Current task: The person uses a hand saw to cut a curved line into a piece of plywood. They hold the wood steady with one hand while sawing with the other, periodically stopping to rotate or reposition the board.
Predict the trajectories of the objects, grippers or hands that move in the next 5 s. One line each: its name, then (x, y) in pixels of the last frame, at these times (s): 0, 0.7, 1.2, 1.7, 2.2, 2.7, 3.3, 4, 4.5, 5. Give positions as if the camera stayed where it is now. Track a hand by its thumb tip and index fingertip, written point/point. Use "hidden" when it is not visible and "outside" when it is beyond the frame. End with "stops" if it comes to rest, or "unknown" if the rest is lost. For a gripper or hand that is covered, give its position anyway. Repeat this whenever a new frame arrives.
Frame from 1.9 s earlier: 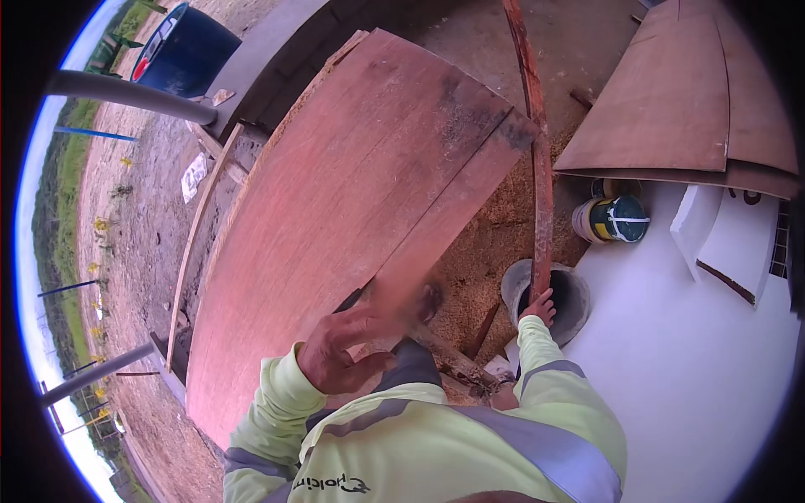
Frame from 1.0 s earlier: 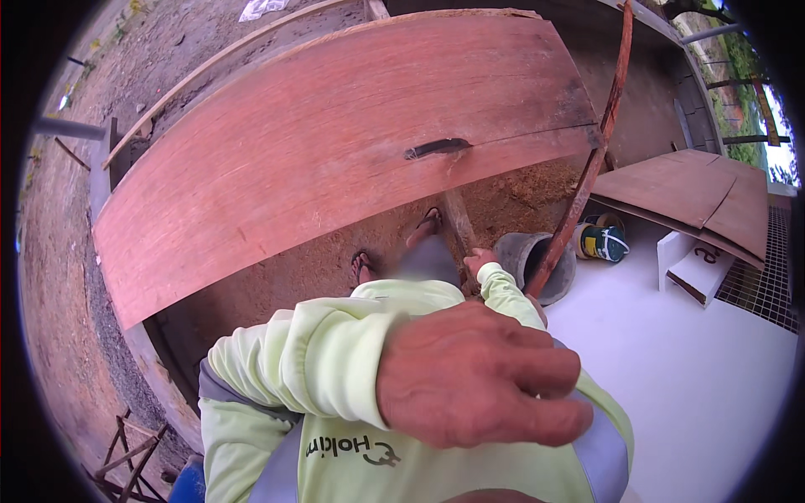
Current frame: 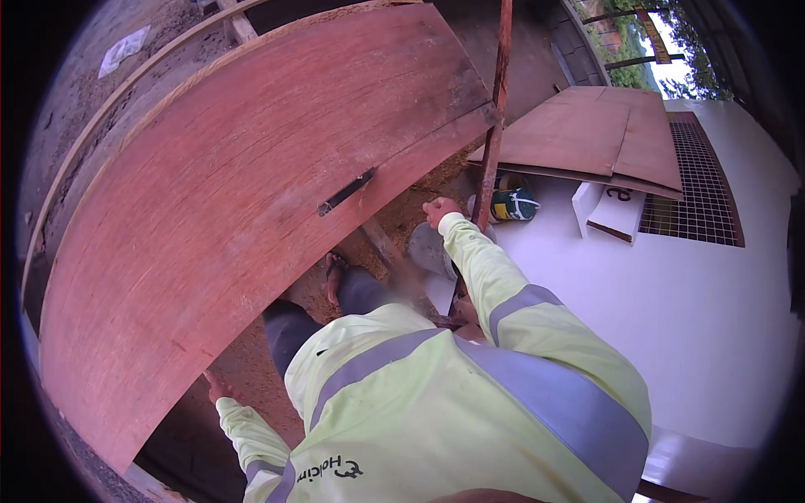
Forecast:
large reddish plywood sheet: (239, 195) (295, 146) (298, 143) (304, 155) (340, 117) stops
hand saw with black handle: (352, 187) (352, 187) (352, 187) (352, 187) (352, 187) (369, 186) (364, 187) (338, 211) (342, 207) (351, 200)
left hand: (205, 367)/(222, 377) (179, 356)/(187, 354) (181, 365)/(194, 360) (186, 356)/(208, 359) (360, 204)/(342, 178) (373, 195)/(357, 193) (363, 196)/(352, 192) (327, 234)/(311, 224) (333, 225)/(320, 215) (347, 214)/(334, 208)
right hand: (424, 205)/(430, 210) (434, 158)/(440, 186) (441, 163)/(444, 189) (436, 163)/(448, 185) (382, 154)/(415, 140) unknown

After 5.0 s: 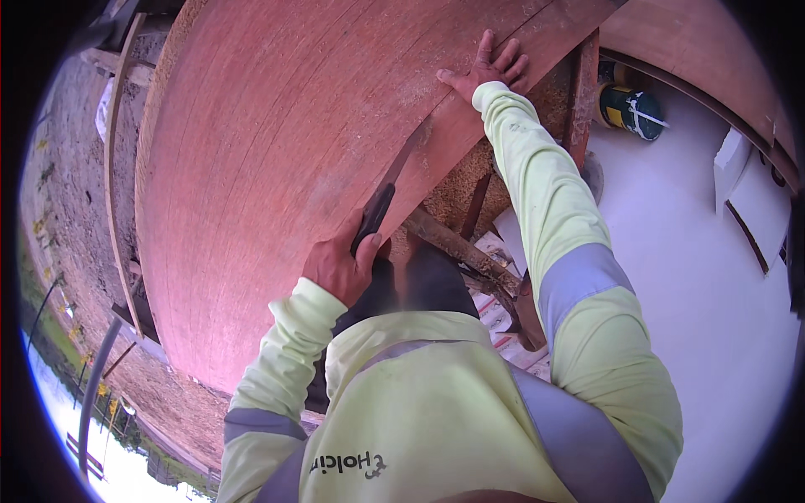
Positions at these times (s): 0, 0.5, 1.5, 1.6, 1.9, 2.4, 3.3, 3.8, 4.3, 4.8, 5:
hand saw with black handle: (385, 191) (408, 146) (400, 148) (400, 145) (392, 135) (394, 152) (358, 236) (375, 195) (355, 240) (350, 231) (345, 226)
left hand: (375, 237)/(363, 212) (406, 175)/(392, 157) (394, 171)/(384, 157) (393, 170)/(384, 155) (384, 162)/(375, 150) (383, 199)/(374, 166) (366, 263)/(355, 211) (382, 210)/(378, 180) (332, 333)/(322, 296) (316, 327)/(313, 291) (346, 238)/(340, 216)

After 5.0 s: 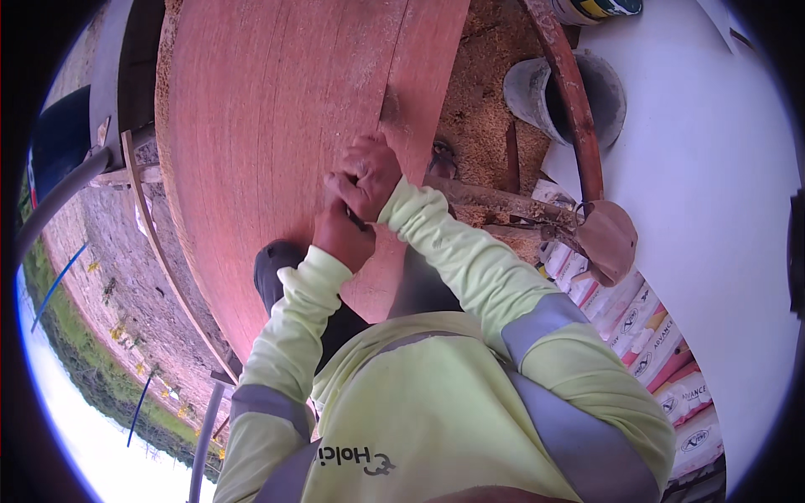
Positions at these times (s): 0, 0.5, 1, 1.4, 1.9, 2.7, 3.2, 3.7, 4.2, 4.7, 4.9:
hand saw with black handle: (358, 214) (373, 152) (364, 201) (365, 195) (352, 278) (357, 233) (371, 177) (364, 205) (360, 212) (363, 201) (358, 223)
left hand: (366, 226)/(354, 208) (357, 251)/(344, 225) (357, 294)/(349, 269) (362, 293)/(351, 268) (366, 274)/(359, 246) (367, 234)/(359, 212) (364, 265)/(357, 235) (360, 302)/(347, 265) (357, 303)/(347, 278) (363, 294)/(352, 269) (367, 226)/(357, 210)
right hand: (326, 189)/(347, 189) (315, 211)/(328, 211) (314, 263)/(334, 260) (313, 260)/(334, 261) (314, 238)/(349, 239) (329, 194)/(354, 199) (321, 229)/(350, 231) (311, 270)/(339, 274) (304, 276)/(330, 278) (308, 254)/(333, 256) (324, 184)/(351, 190)

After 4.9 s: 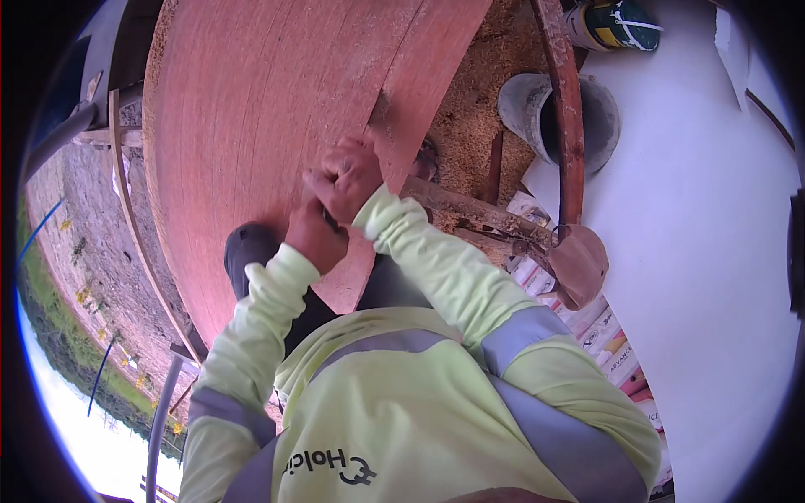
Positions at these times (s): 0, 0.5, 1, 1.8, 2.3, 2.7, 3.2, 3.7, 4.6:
hand saw with black handle: (332, 219) (354, 170) (341, 201) (350, 151) (353, 157) (352, 182) (341, 211) (332, 225) (333, 192)
left hand: (341, 222)/(332, 205) (332, 261)/(327, 236) (327, 297)/(318, 266) (359, 176)/(350, 153) (358, 182)/(352, 161) (335, 264)/(329, 235) (329, 296)/(326, 265) (319, 315)/(319, 282) (339, 209)/(340, 182)
right hand: (302, 177)/(329, 185) (293, 215)/(317, 223) (280, 259)/(312, 265) (323, 128)/(336, 138) (324, 133)/(352, 146) (294, 228)/(319, 236) (284, 258)/(312, 265) (274, 285)/(302, 290) (304, 162)/(325, 173)

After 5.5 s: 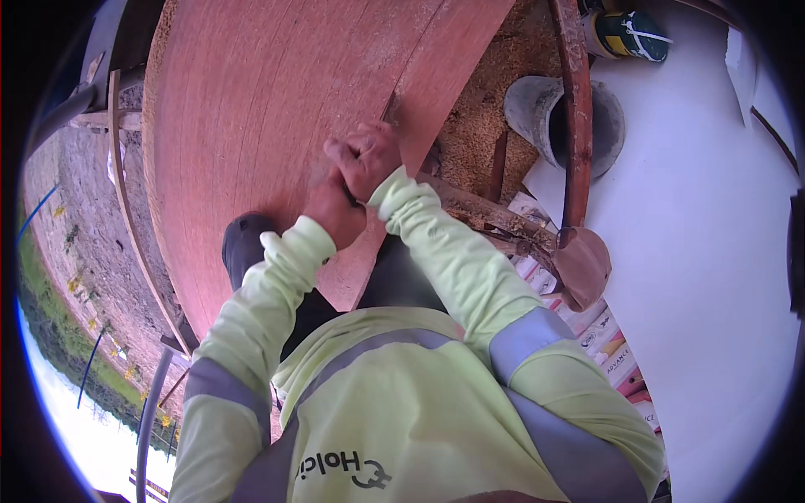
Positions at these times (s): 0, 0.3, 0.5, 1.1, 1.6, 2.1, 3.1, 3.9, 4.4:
hand saw with black handle: (352, 195) (358, 185) (370, 162) (346, 210) (373, 156) (354, 203) (344, 225) (359, 160) (347, 194)
left hand: (357, 203)/(358, 179) (331, 284)/(326, 246) (344, 244)/(339, 213) (350, 216)/(347, 196) (341, 242)/(344, 217) (331, 283)/(332, 253) (320, 316)/(322, 280) (357, 187)/(357, 167) (351, 208)/(349, 188)
right hand: (327, 148)/(344, 163) (287, 235)/(315, 247) (303, 198)/(328, 213) (314, 169)/(337, 182) (305, 202)/(332, 210) (294, 247)/(319, 253) (280, 275)/(311, 283) (334, 138)/(347, 153) (325, 156)/(348, 171)

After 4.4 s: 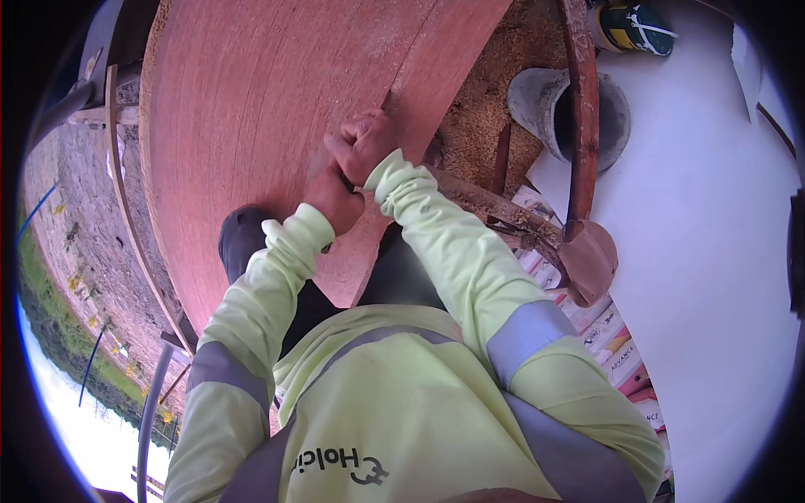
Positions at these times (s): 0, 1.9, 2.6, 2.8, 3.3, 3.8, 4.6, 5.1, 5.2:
hand saw with black handle: (348, 184) (336, 221) (339, 216) (354, 154) (346, 170) (332, 216) (321, 242) (350, 169) (344, 180)
left hand: (352, 198)/(351, 178) (307, 310)/(310, 276) (309, 315)/(312, 269) (353, 188)/(354, 161) (349, 203)/(348, 178) (331, 237)/(334, 207) (327, 248)/(328, 211) (360, 187)/(354, 165) (355, 199)/(347, 171)
right hand: (326, 145)/(349, 160) (264, 270)/(282, 273) (269, 260)/(293, 268) (333, 114)/(343, 133) (322, 134)/(335, 148) (308, 172)/(329, 185) (298, 179)/(318, 198) (345, 106)/(358, 127) (335, 120)/(356, 134)

